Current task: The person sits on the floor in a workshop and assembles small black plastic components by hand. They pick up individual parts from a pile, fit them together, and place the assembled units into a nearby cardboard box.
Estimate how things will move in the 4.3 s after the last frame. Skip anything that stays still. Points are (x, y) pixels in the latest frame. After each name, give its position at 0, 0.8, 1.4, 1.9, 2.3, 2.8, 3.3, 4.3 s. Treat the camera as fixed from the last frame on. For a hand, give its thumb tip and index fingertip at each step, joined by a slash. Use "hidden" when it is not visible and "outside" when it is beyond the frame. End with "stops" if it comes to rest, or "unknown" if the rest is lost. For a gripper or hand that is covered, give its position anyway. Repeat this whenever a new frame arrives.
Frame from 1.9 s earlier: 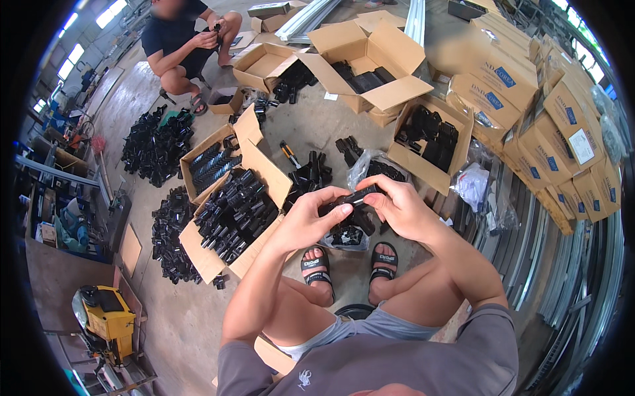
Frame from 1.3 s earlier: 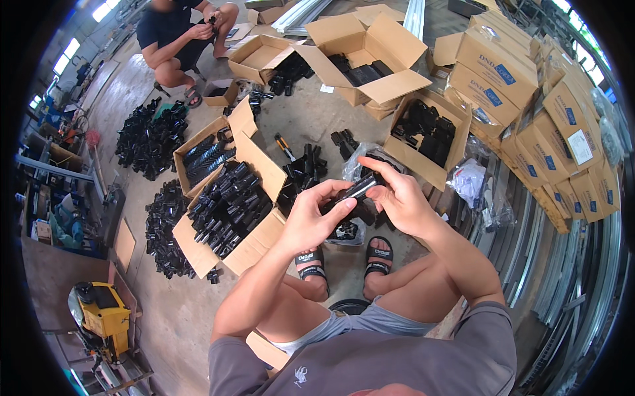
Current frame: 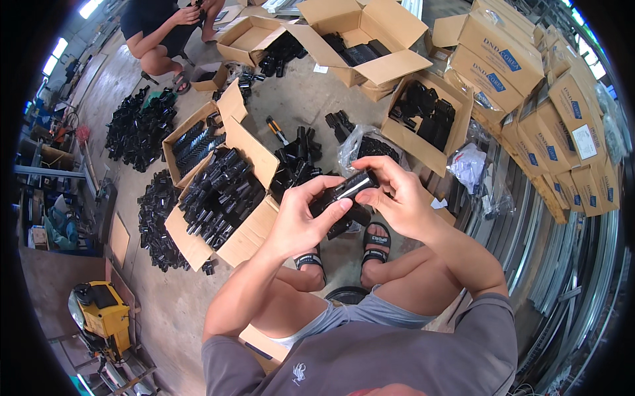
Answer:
black pipe joint assembly: (344, 195) (338, 191) (302, 175) (304, 173) (326, 190) (318, 195) (330, 190) (342, 175)
left hand: (349, 203)/(345, 186) (339, 207)/(331, 181) (304, 188)/(294, 166) (307, 187)/(297, 164) (330, 202)/(326, 177) (329, 205)/(321, 182) (334, 202)/(328, 180) (339, 188)/(336, 173)
right hand: (357, 193)/(359, 168) (387, 147)/(367, 147) (382, 166)/(383, 167) (369, 144)/(365, 140) (341, 182)/(337, 175) (334, 192)/(332, 186) (346, 197)/(336, 173) (352, 178)/(355, 152)

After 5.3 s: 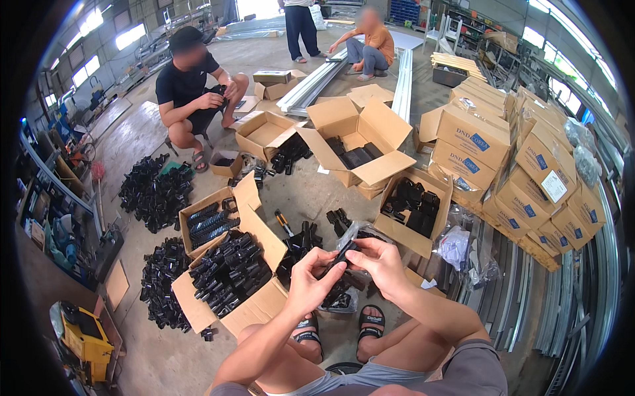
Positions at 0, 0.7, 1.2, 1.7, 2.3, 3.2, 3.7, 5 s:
black pipe joint assembly: (339, 257) (299, 245) (287, 244) (295, 239) (321, 246) (327, 245) (323, 245) (323, 248)
left hand: (343, 266)/(337, 259) (292, 240)/(294, 241) (278, 241)/(280, 242) (280, 238)/(282, 239) (314, 250)/(310, 242) (324, 255)/(316, 246) (320, 253)/(312, 245) (325, 255)/(317, 245)
right hand: (350, 252)/(350, 244) (338, 280)/(342, 280) (335, 299)/(335, 299) (330, 281)/(330, 278) (339, 250)/(336, 241) (338, 254)/(336, 245) (335, 255)/(335, 247) (337, 255)/(333, 252)

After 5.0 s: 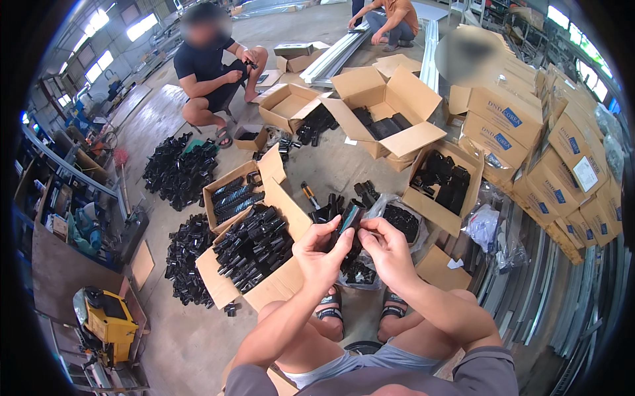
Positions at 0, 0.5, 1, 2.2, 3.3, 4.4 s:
black pipe joint assembly: (347, 224) (349, 225) (356, 224) (348, 226) (388, 229) (355, 232)
left hand: (349, 231)/(340, 220) (352, 233)/(342, 224) (355, 235)/(346, 227) (349, 234)/(341, 224) (374, 246)/(373, 226) (339, 221)/(330, 201)
right hand: (362, 231)/(358, 227) (366, 226)/(360, 226) (367, 230)/(365, 226) (363, 231)/(358, 228) (427, 190)/(410, 210) (366, 243)/(373, 230)

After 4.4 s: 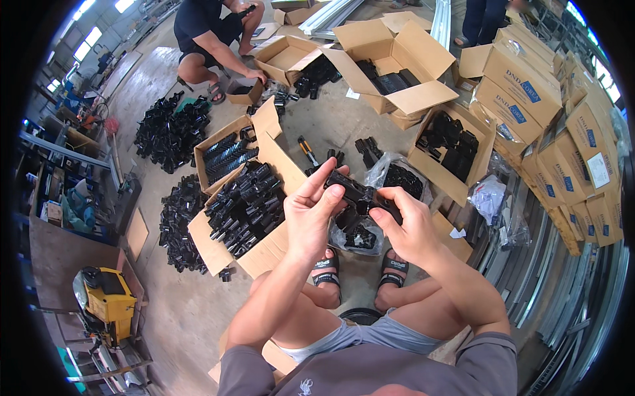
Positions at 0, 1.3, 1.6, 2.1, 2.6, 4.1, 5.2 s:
black pipe joint assembly: (359, 198) (323, 194) (311, 199) (319, 189) (361, 212) (364, 215) (291, 217)
left hand: (341, 185)/(331, 161) (312, 197)/(294, 174) (310, 204)/(291, 179) (303, 181)/(291, 164) (342, 190)/(334, 170) (354, 204)/(363, 197) (277, 206)/(288, 203)
right hand: (373, 212)/(380, 196) (407, 190)/(409, 189) (388, 193)/(392, 191) (399, 177)/(398, 176) (384, 202)/(387, 191) (376, 207)/(365, 197) (368, 236)/(367, 234)

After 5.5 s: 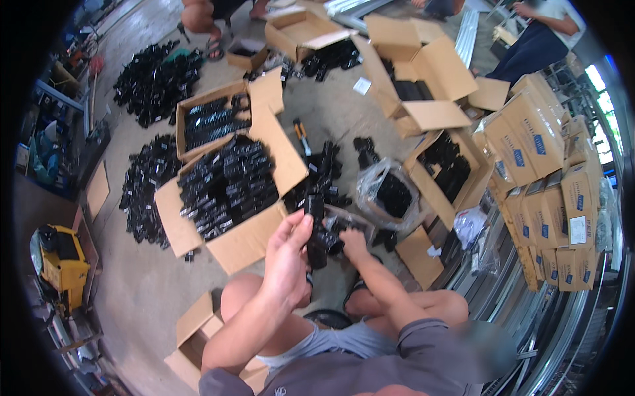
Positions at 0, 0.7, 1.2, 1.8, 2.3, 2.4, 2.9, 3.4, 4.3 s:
black pipe joint assembly: (319, 233) (322, 219) (342, 224) (345, 220) (346, 222) (347, 223) (349, 224) stops
left hand: (306, 218)/(315, 217) (311, 215)/(313, 208) (339, 229)/(331, 214) (342, 233)/(335, 217) (345, 236)/(335, 220) (346, 237)/(336, 221) unknown
right hand: (344, 238)/(345, 239) (352, 221)/(349, 216) (361, 234)/(366, 221) (358, 235)/(362, 224) (361, 233)/(366, 227) (362, 233)/(367, 228) (363, 236)/(368, 230) stops

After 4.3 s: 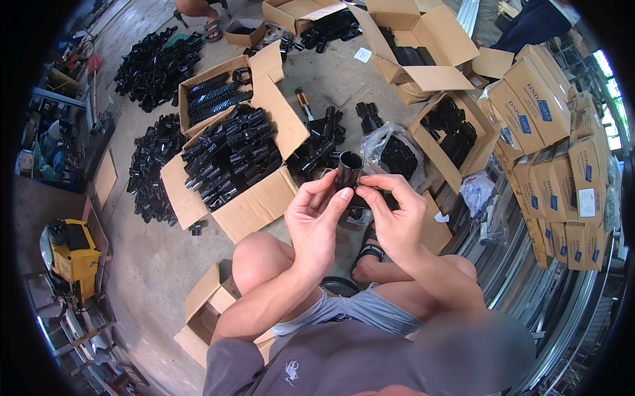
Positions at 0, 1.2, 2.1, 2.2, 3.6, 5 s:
black pipe joint assembly: (348, 175) (346, 177) (343, 179) (344, 178) (349, 189) (360, 171)
left hand: (347, 194)/(336, 176) (344, 195)/(332, 177) (339, 192)/(330, 176) (340, 192)/(330, 176) (328, 181)/(342, 173) (370, 205)/(342, 176)
right hand: (362, 189)/(368, 180) (360, 186)/(367, 181) (360, 193)/(366, 183) (360, 193)/(365, 183) (351, 217)/(379, 173) (372, 156)/(371, 158)

